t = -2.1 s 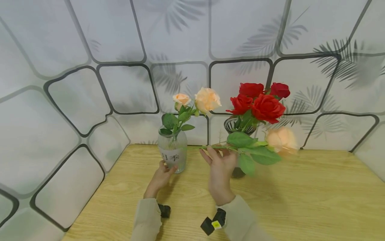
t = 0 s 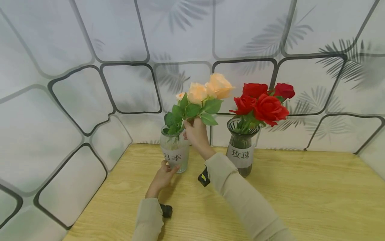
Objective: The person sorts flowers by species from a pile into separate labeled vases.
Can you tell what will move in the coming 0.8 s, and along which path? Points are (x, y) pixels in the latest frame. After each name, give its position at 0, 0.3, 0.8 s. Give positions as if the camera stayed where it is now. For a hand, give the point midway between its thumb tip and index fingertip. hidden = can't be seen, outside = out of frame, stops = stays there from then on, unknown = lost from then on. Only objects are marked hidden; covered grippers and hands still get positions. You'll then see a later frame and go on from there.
peach rose with leafy stem: (206, 102) (197, 101) (191, 105)
right hand: (185, 120) (181, 125) (181, 128)

